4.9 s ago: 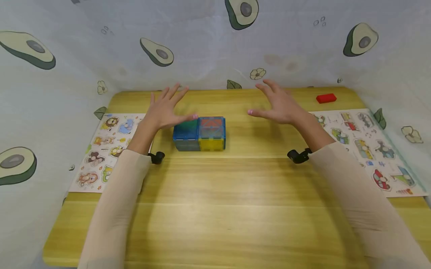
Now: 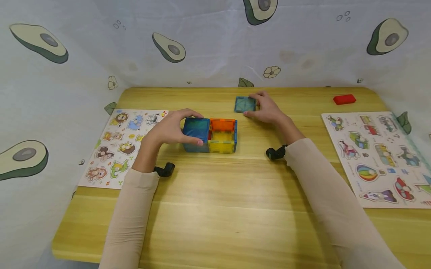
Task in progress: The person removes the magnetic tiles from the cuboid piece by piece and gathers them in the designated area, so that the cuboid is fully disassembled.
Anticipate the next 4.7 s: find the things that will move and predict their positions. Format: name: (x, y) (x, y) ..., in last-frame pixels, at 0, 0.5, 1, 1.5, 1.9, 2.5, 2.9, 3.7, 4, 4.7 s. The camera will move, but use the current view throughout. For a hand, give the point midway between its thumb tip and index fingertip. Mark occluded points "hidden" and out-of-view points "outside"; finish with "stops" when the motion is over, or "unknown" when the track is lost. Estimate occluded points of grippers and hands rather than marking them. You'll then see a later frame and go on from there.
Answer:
right hand: (255, 103) (257, 102) (260, 113) (258, 125) (253, 130) (244, 135) (243, 136) (245, 137) (246, 136) (249, 134)

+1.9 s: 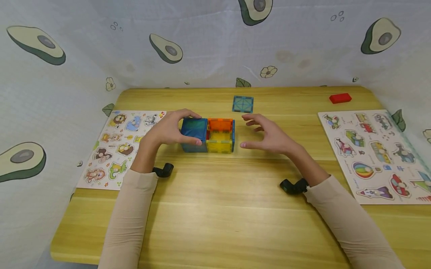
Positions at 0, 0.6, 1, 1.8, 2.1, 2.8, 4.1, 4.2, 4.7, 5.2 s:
dark blue square tile: (234, 135) (234, 135) (234, 135) (235, 134) (235, 134) (239, 132) (271, 111) (272, 110) (271, 108) (271, 106)
right hand: (251, 129) (241, 134) (240, 135) (242, 136) (243, 136) (246, 134) (277, 112) (278, 111) (277, 107) (276, 106)

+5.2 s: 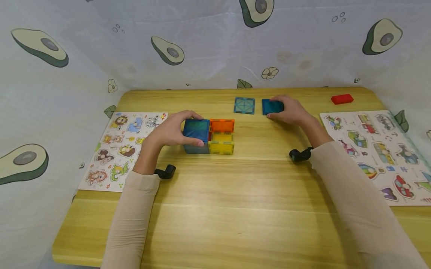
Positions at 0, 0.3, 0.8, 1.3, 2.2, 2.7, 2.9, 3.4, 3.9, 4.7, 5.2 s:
yellow square tile: (222, 149) (222, 149) (222, 149) (222, 149) (222, 149) (222, 149) (222, 149) (220, 148) (221, 148) (251, 139) (271, 127)
right hand: (278, 107) (278, 106) (278, 105) (264, 120) (242, 139) (237, 142) (234, 143) (230, 145) (232, 143) (261, 128) (285, 118)

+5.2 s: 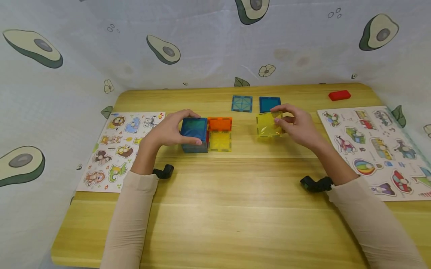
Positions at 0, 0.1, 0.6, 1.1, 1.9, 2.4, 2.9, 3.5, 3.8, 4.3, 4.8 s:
yellow square tile: (269, 125) (275, 122) (299, 110) (302, 103) (298, 105) stops
right hand: (282, 116) (290, 111) (314, 98) (317, 95) (314, 98) (297, 103) (264, 116) (245, 123) (240, 124) (233, 125) (233, 125)

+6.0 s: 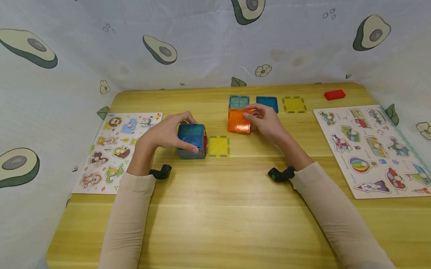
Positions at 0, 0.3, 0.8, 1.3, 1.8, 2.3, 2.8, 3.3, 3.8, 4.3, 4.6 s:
yellow square tile: (218, 146) (218, 146) (218, 146) (218, 146) (218, 146) (218, 146) (218, 146) (217, 149) (218, 150) (227, 143) (236, 141)
right hand: (251, 112) (249, 119) (249, 123) (251, 121) (248, 127) (237, 137) (228, 144) (224, 149) (225, 150) (235, 143) (243, 140)

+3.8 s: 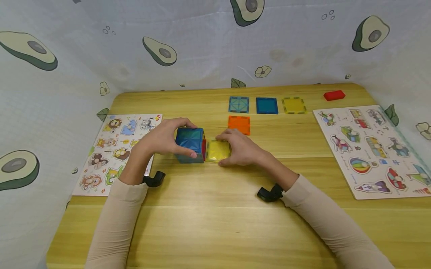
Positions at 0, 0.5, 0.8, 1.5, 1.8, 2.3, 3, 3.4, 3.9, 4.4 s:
yellow square tile: (218, 151) (228, 144) (236, 142) (256, 133) (262, 130) (267, 127) stops
blue-topped magnetic tile cube: (191, 145) (191, 145) (191, 145) (191, 145) (191, 145) (191, 145) (190, 144) (197, 142) stops
right hand: (225, 151) (235, 144) (244, 141) (265, 132) (271, 130) (276, 128) (276, 123) (260, 122) (233, 130) (223, 134)

